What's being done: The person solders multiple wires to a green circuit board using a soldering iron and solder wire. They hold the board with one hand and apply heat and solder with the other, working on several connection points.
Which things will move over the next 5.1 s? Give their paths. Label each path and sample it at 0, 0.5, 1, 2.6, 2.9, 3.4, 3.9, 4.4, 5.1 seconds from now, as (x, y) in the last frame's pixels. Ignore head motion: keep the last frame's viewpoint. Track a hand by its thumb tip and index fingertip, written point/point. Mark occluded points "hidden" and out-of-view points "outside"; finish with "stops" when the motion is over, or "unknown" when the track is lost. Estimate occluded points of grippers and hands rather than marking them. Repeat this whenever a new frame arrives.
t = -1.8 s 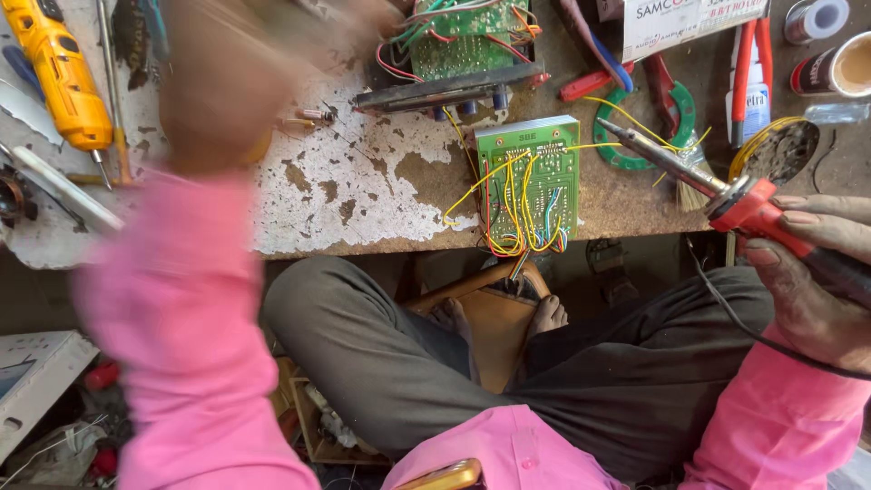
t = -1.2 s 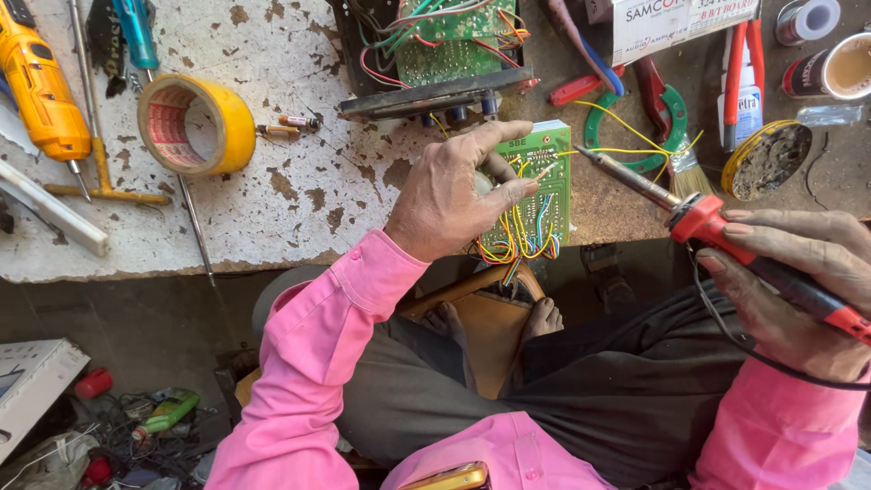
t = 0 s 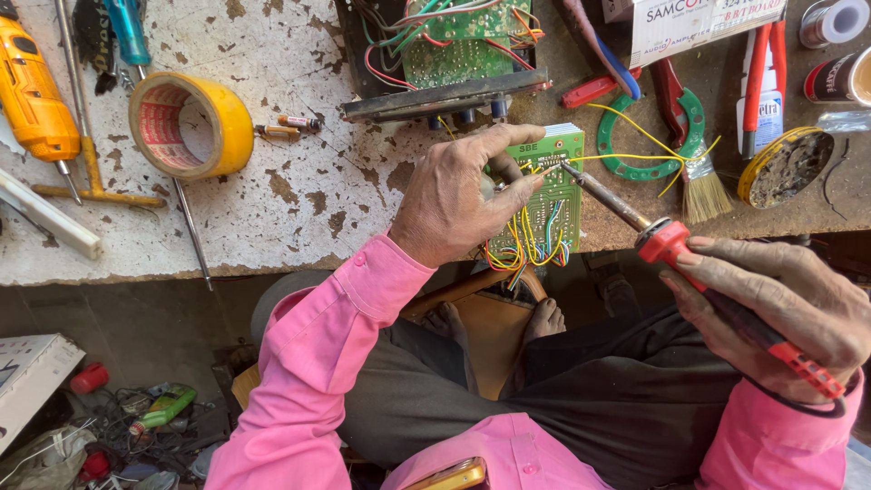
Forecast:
red and black soldering iron: (667, 244) (665, 246) (666, 240) (660, 242) (660, 238) (792, 208) (743, 202) (704, 222) (666, 236)
left hand: (538, 183)/(541, 131) (539, 186)/(542, 135) (532, 185)/(544, 126) (512, 186)/(525, 135) (516, 175)/(526, 121) (457, 158)/(468, 110) (465, 83)/(470, 67) (516, 181)/(518, 112) (526, 181)/(531, 124)
right hand: (674, 278)/(693, 248) (667, 272)/(687, 249) (668, 272)/(688, 243) (665, 282)/(687, 244) (657, 273)/(682, 241) (799, 251)/(818, 210) (740, 238)/(788, 228) (699, 251)/(732, 234) (666, 273)/(692, 237)

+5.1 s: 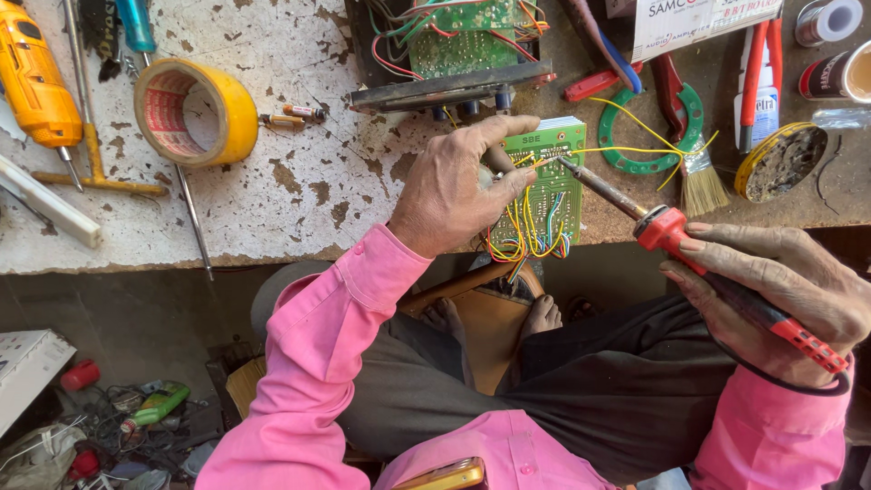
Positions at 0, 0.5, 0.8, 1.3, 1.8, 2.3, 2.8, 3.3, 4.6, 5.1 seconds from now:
right hand: (663, 267)/(690, 231) (664, 265)/(685, 239) (661, 274)/(677, 253) (670, 257)/(673, 239) (668, 263)/(665, 252) (671, 257)/(671, 244) (667, 256)/(693, 228) (677, 254)/(707, 231) (676, 255)/(692, 235) (674, 244)/(707, 225)

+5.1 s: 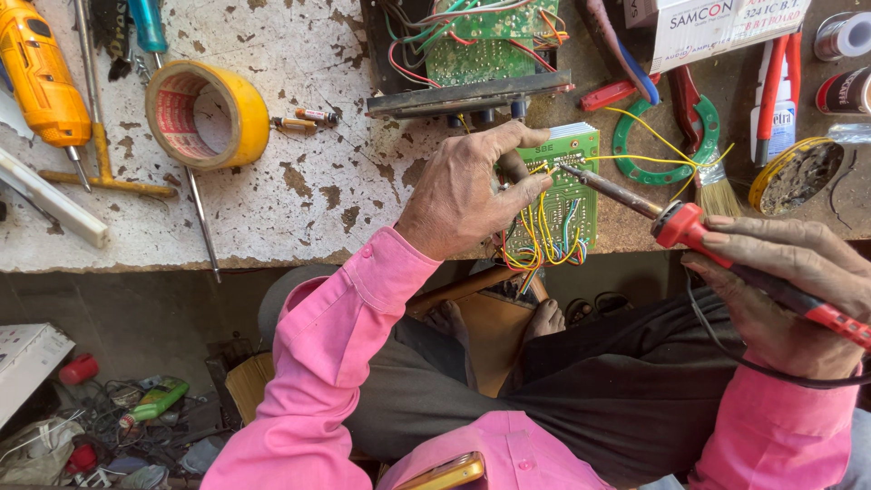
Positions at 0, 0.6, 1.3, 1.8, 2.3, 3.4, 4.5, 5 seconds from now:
red and black soldering iron: (682, 226) (684, 218) (775, 227) (740, 215) (716, 194) (696, 201) (697, 194) (698, 170)
right hand: (684, 254)/(718, 236) (687, 250)/(725, 225) (794, 263)/(826, 231) (750, 258)/(788, 243) (744, 223)/(759, 200) (707, 230)/(727, 211) (718, 232)/(727, 209) (732, 219)/(732, 219)

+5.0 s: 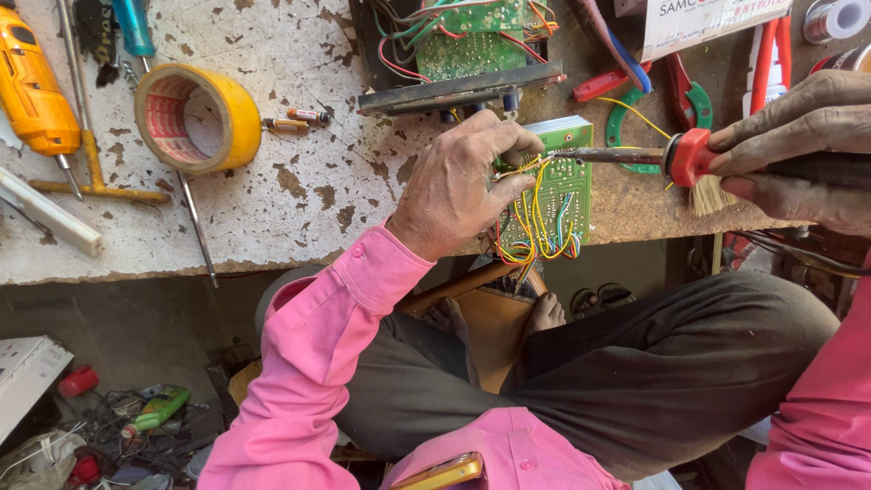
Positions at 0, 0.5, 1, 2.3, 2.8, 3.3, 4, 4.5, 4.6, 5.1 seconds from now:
red and black soldering iron: (691, 158) (688, 163) (691, 170) (685, 176) (686, 175) (688, 176) (692, 174) (683, 173) (682, 171) (683, 155)
left hand: (530, 181)/(534, 148) (529, 179)/(534, 147) (532, 172)/(533, 145) (527, 168)/(532, 151) (526, 156)/(535, 143) (528, 157)/(537, 148) (528, 156)/(535, 147) (530, 160)/(536, 146) (533, 164)/(537, 145) (530, 174)/(530, 147)
right hand: (726, 206)/(727, 206) (726, 202)/(714, 184) (728, 219)/(719, 183) (714, 221)/(712, 200) (718, 220)/(723, 219) (723, 221)/(724, 202) (729, 217)/(731, 193) (723, 216)/(710, 197) (723, 219)/(713, 204) (698, 188)/(689, 163)

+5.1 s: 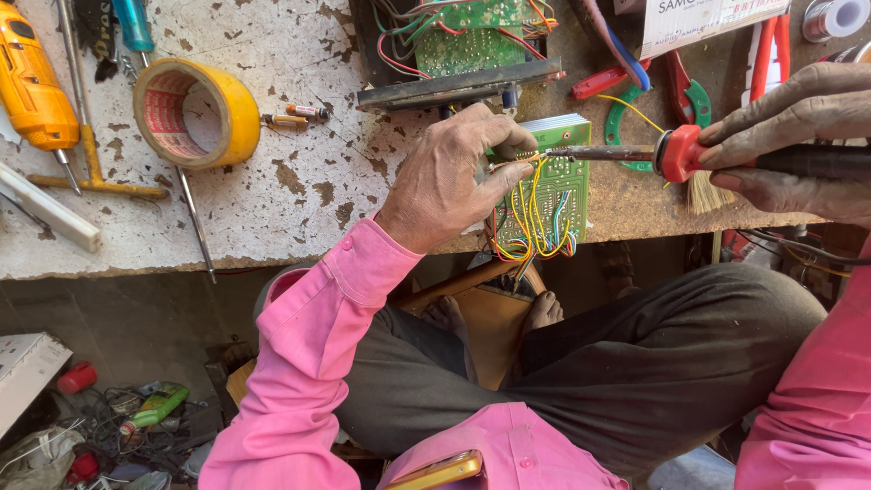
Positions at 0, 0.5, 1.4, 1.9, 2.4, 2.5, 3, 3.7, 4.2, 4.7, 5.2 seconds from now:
red and black soldering iron: (682, 154) (677, 160) (730, 192) (689, 224) (662, 237) (661, 237) (656, 236) (663, 227) (661, 215) (662, 215) (676, 204)
right hand: (696, 187)/(687, 162) (719, 206)/(700, 176) (740, 239)/(762, 229) (701, 264)/(713, 245) (691, 279)/(696, 239) (692, 281)/(695, 241) (673, 272)/(681, 240) (674, 252)/(679, 236) (676, 245)/(696, 218) (672, 248)/(686, 221) (698, 231)/(724, 212)

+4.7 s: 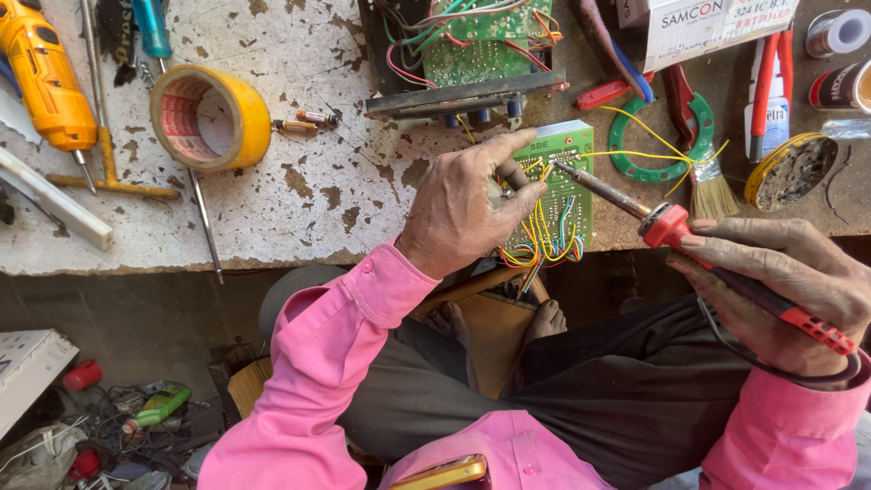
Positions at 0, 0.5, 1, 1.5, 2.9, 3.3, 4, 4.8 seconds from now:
red and black soldering iron: (666, 226) (680, 216) (684, 215) (671, 218) (688, 213) (686, 213) (691, 183) (719, 178)
left hand: (540, 191)/(536, 128) (534, 183)/(534, 130) (538, 188)/(537, 169) (538, 192)/(539, 123) (538, 174)/(545, 157) (539, 175)/(543, 160) (535, 183)/(536, 155) (545, 172)/(549, 152)
right hand: (676, 259)/(690, 233) (702, 242)/(728, 224) (708, 241)/(732, 227) (695, 254)/(702, 240) (716, 247)/(743, 235) (713, 249)/(739, 237) (745, 235)/(737, 204) (744, 216)/(722, 180)

